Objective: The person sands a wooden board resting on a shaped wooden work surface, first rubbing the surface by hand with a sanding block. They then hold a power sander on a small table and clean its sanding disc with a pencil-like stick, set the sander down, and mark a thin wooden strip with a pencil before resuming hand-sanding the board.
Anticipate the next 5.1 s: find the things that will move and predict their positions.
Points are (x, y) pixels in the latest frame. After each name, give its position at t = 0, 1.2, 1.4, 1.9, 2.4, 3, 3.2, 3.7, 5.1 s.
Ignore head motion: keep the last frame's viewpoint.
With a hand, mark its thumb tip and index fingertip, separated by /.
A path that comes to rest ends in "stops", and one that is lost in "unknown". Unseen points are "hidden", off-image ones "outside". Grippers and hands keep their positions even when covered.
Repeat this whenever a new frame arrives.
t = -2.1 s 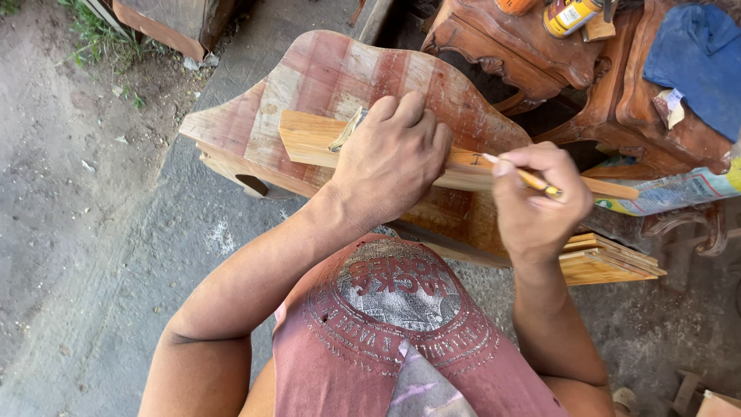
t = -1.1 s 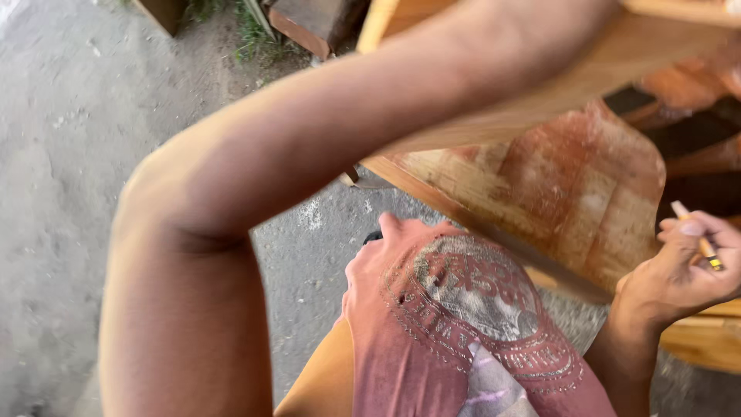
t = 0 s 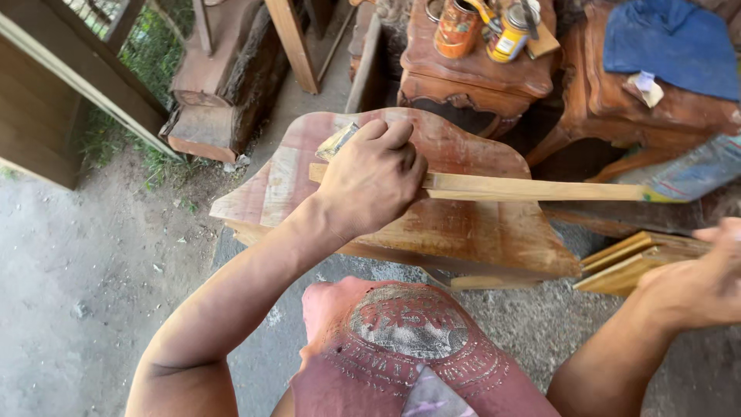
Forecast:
rectangular light wooden board: (475, 188) (471, 179) (471, 179) (471, 180) (470, 179) (470, 178) (469, 178) (469, 180) (441, 151)
yellow pencil: hidden (520, 186) (520, 182) (522, 181) (520, 182) (520, 183) (514, 186) (517, 179) (616, 149)
folded dark grey and olive sandpaper: (337, 141) (349, 135) (349, 136) (350, 137) (352, 134) (352, 133) (351, 133) (350, 135) hidden
left hand: (423, 201)/(404, 176) (421, 173)/(412, 157) (422, 174)/(413, 158) (422, 177)/(412, 160) (427, 174)/(414, 159) (426, 170)/(415, 159) (424, 169)/(414, 159) (420, 173)/(411, 160) (376, 150)/(346, 123)

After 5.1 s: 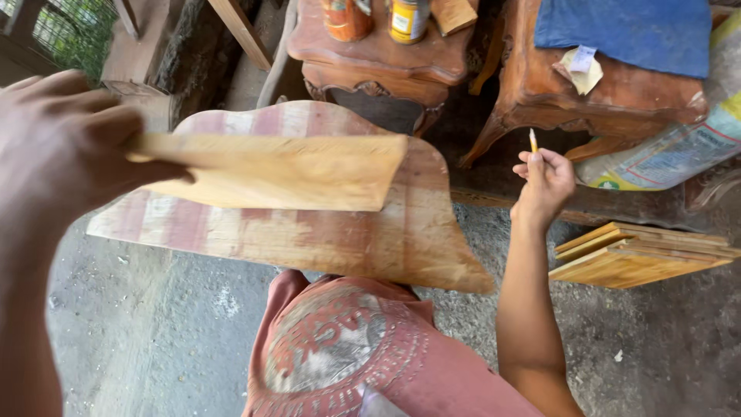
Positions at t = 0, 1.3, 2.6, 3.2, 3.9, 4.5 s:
rectangular light wooden board: (278, 170) (259, 167) (328, 230) stops
folded dark grey and olive sandpaper: hidden hidden (293, 284) (308, 285) (254, 301) (304, 325)
left hand: (173, 180)/(117, 154) (55, 126)/(20, 159) (275, 270)/(285, 259) (311, 294)/(304, 272) (261, 296)/(256, 293) (299, 327)/(303, 298)
right hand: (535, 154)/(541, 149) (378, 224)/(374, 224) (286, 292)/(291, 271) (313, 289)/(315, 274) (256, 322)/(251, 296) (300, 329)/(324, 309)

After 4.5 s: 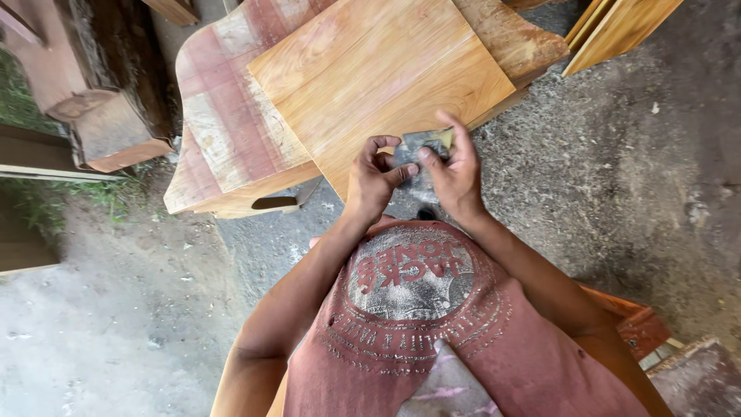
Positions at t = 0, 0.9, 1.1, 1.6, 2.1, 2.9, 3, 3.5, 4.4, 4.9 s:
folded dark grey and olive sandpaper: (421, 158) (489, 178) (483, 168) (474, 139) (418, 172) (453, 67) (451, 74) (370, 129) (444, 48) (387, 83)
left hand: (414, 167)/(401, 144) (484, 178)/(485, 170) (470, 164)/(482, 154) (462, 152)/(460, 129) (404, 184)/(397, 151) (319, 102)/(307, 70) (319, 104)/(308, 73) (316, 104)/(310, 75) (316, 101)/(309, 71) (324, 98)/(306, 68)
right hand: (426, 152)/(437, 123) (473, 151)/(461, 149) (475, 148)/(454, 153) (481, 134)/(474, 130) (421, 169)/(408, 170) (418, 97)/(400, 78) (412, 100)/(402, 78) (385, 127)/(368, 105) (417, 67)/(406, 43) (377, 87)/(379, 81)

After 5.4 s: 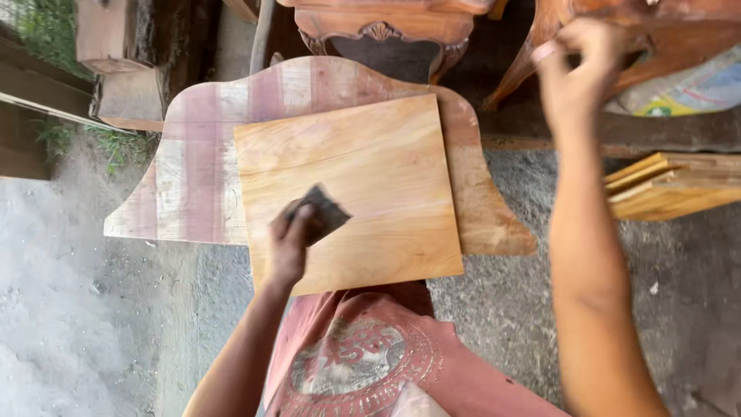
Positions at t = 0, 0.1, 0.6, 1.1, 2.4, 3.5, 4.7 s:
rectangular light wooden board: (348, 195) (348, 195) (348, 195) (348, 195) (406, 148) (347, 179) (355, 179)
folded dark grey and olive sandpaper: (318, 215) (295, 231) (310, 236) (340, 246) (328, 137) (290, 153) (293, 151)
worn pale beige sandpaper piece: hidden outside (483, 125) (358, 232) (457, 192) (336, 223) (440, 181)
left hand: (308, 207)/(317, 202) (286, 226)/(278, 209) (296, 230)/(299, 221) (337, 226)/(347, 243) (366, 170)/(357, 131) (319, 178)/(324, 144) (320, 178)/(325, 146)
right hand: (535, 51)/(560, 43) (604, 2)/outside (485, 143)/(490, 153) (338, 266)/(344, 240) (423, 195)/(437, 172) (347, 220)/(350, 197) (397, 183)/(406, 160)

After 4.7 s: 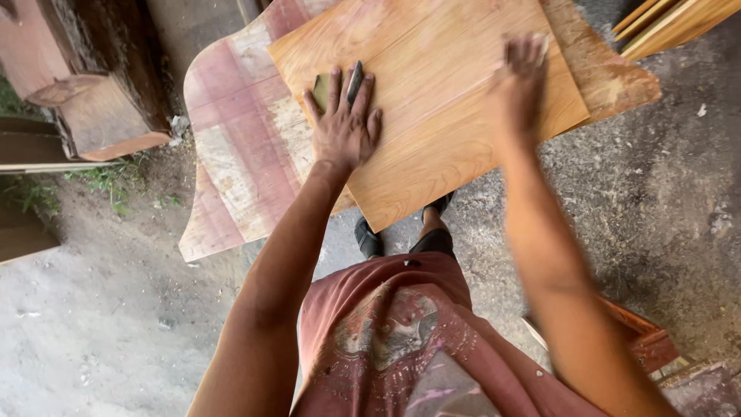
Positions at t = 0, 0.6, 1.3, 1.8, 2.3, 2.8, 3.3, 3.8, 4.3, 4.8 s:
worn pale beige sandpaper piece: (529, 49) (528, 26) (451, 37) (460, 30) outside outside outside (429, 27) (573, 39) (461, 121)
right hand: (473, 74)/(475, 42) (462, 54)/(468, 20) (447, 38)/(435, 22) (454, 25)/outside outside outside outside outside (545, 45)/(550, 21) (461, 106)/(467, 73)

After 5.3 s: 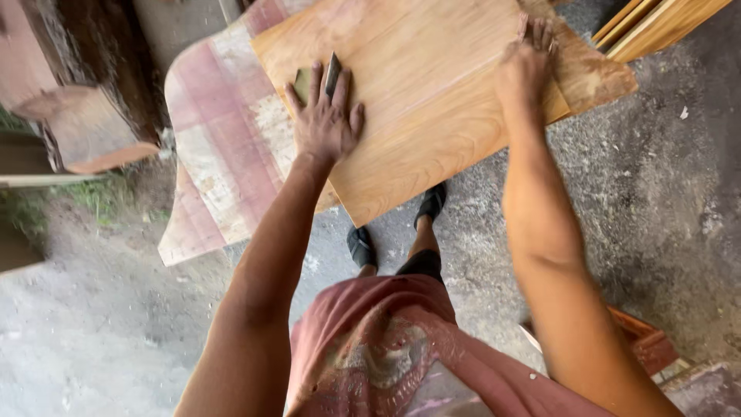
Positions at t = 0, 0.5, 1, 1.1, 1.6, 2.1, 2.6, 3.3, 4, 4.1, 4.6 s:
rectangular light wooden board: (411, 81) (412, 89) (405, 80) (404, 79) (408, 79) (409, 88) (406, 79) (413, 70) (395, 41) (392, 36) (376, 48)
folded dark grey and olive sandpaper: (317, 80) (318, 83) (318, 79) (317, 77) (318, 77) (320, 79) (320, 76) (302, 194) (280, 162) (277, 161) (266, 162)
worn pale beige sandpaper piece: (536, 37) (428, 142) (401, 162) (435, 149) (525, 116) (555, 109) (490, 103) (307, 135) (370, 93) (381, 90) (326, 142)
left hand: (366, 98)/(346, 56) (366, 100)/(347, 60) (365, 100)/(347, 60) (364, 100)/(346, 60) (366, 99)/(347, 59) (367, 100)/(349, 60) (366, 89)/(349, 51) (334, 175)/(308, 163) (306, 149)/(293, 133) (302, 149)/(291, 138) (273, 158)/(285, 140)
right hand: (490, 38)/(496, 13) (410, 149)/(418, 121) (418, 157)/(420, 132) (435, 147)/(430, 126) (474, 126)/(473, 104) (511, 112)/(521, 82) (447, 106)/(456, 73) (313, 158)/(280, 142) (345, 130)/(325, 118) (345, 129)/(328, 111) (329, 169)/(302, 153)

